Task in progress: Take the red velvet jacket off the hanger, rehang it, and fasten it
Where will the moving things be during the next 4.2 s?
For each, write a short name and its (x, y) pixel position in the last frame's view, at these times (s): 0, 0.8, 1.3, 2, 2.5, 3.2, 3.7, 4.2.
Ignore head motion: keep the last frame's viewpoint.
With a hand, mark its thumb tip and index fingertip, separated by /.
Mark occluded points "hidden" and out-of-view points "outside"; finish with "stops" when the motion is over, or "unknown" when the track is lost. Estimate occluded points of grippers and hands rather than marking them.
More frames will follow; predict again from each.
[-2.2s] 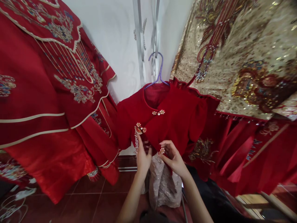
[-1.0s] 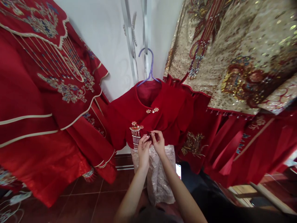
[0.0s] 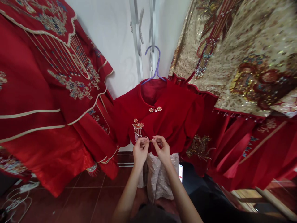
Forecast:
left hand: (149, 140)/(148, 139) (150, 142)/(149, 138) (149, 142)/(149, 139) (135, 139)/(135, 137) (149, 142)/(149, 140) (148, 137)/(146, 135) (139, 124)/(139, 123) (139, 124)/(139, 123)
right hand: (154, 140)/(154, 138) (153, 140)/(151, 138) (152, 140)/(151, 139) (168, 136)/(167, 135) (152, 143)/(153, 138) (155, 142)/(156, 142) (155, 144)/(156, 145) (155, 145)/(156, 146)

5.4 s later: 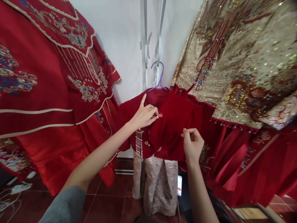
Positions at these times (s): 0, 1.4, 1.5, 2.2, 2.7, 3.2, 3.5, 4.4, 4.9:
red velvet jacket: (160, 126) (158, 106) (160, 104) (110, 141) (113, 134) (118, 134) (119, 136) (119, 133) (118, 141)
pale pink brocade dress: (157, 180) (157, 180) (157, 180) (155, 158) (155, 158) (156, 158) (156, 157) (155, 155) (155, 161)
left hand: (159, 117)/(159, 117) (119, 104)/(119, 96) (119, 100)/(120, 97) (113, 107)/(108, 107) (119, 105)/(119, 109) (113, 109)/(116, 108) (122, 110)/(127, 111) (118, 106)/(120, 105) (110, 115)/(112, 114)
right hand: (184, 130)/(184, 135) (200, 110)/(197, 99) (207, 99)/(203, 90) (188, 101)/(187, 102) (185, 105)/(186, 106) (184, 105)/(185, 104) (184, 104)/(185, 103) unknown

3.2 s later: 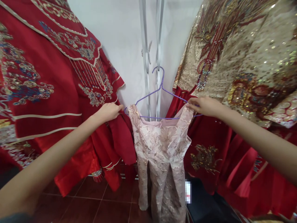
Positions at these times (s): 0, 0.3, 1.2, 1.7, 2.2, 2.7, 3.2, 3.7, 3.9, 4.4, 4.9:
red velvet jacket: (123, 136) (124, 138) (124, 135) (123, 142) (141, 160) (151, 155) (149, 161) (150, 165) (146, 160) (122, 147) (123, 140)
pale pink brocade dress: (161, 160) (161, 159) (160, 157) (160, 163) (178, 185) (191, 188) (187, 178) (180, 168) (176, 168) (164, 164) (165, 161)
left hand: (118, 112)/(121, 111) (126, 113)/(132, 114) (123, 110)/(125, 108) (116, 118)/(117, 117) (143, 127)/(151, 129) (150, 128)/(156, 129) (153, 130)/(160, 132) (154, 129)/(160, 130) (138, 123)/(145, 122) (119, 119)/(121, 117) (120, 113)/(123, 111)

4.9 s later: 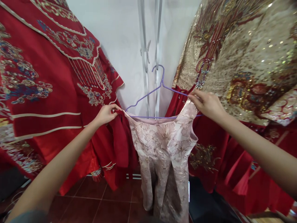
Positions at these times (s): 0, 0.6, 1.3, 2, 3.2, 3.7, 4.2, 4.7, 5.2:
red velvet jacket: (122, 139) (137, 149) (120, 132) (147, 108) (153, 107) (153, 110) (156, 111) (162, 108) (166, 107)
pale pink brocade dress: (163, 160) (170, 164) (163, 159) (158, 158) stops
left hand: (119, 112)/(122, 111) (133, 104)/(138, 103) (130, 97)/(130, 96) (151, 91)/(150, 91) (148, 89)/(148, 92) (146, 90)/(146, 91) (147, 91)/(147, 93) stops
right hand: (189, 97)/(188, 99) (190, 96)/(190, 98) (186, 99)/(186, 102) (159, 108)/(158, 109) unknown

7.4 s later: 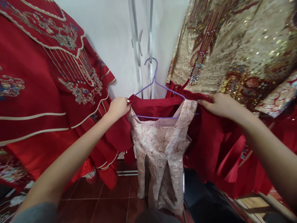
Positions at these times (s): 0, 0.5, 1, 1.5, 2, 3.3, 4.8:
red velvet jacket: (162, 108) (163, 124) (160, 124) stops
left hand: (131, 103)/(129, 104) (129, 104)/(124, 102) (152, 103)/(150, 104) (153, 117)/(152, 113) (155, 117)/(152, 115) (159, 114)/(158, 114) (158, 112)/(159, 114)
right hand: (199, 101)/(205, 107) (161, 106)/(163, 110) (162, 110)/(163, 108) (161, 114)/(161, 109) (161, 115)/(160, 112) (160, 113)/(162, 109) (161, 113)/(161, 107)

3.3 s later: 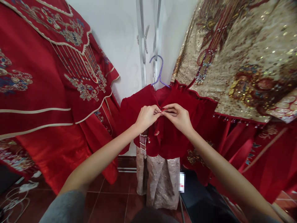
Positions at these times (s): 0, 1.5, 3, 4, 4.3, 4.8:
left hand: (162, 113)/(161, 113) (161, 111)/(162, 114) (153, 121)/(157, 118) (144, 131)/(146, 132) (146, 130)/(143, 126) (147, 127)/(143, 122)
right hand: (163, 113)/(165, 109) (164, 113)/(165, 106) (168, 133)/(172, 126) (149, 138)/(151, 133) (148, 134)/(151, 133) (148, 124)/(150, 123)

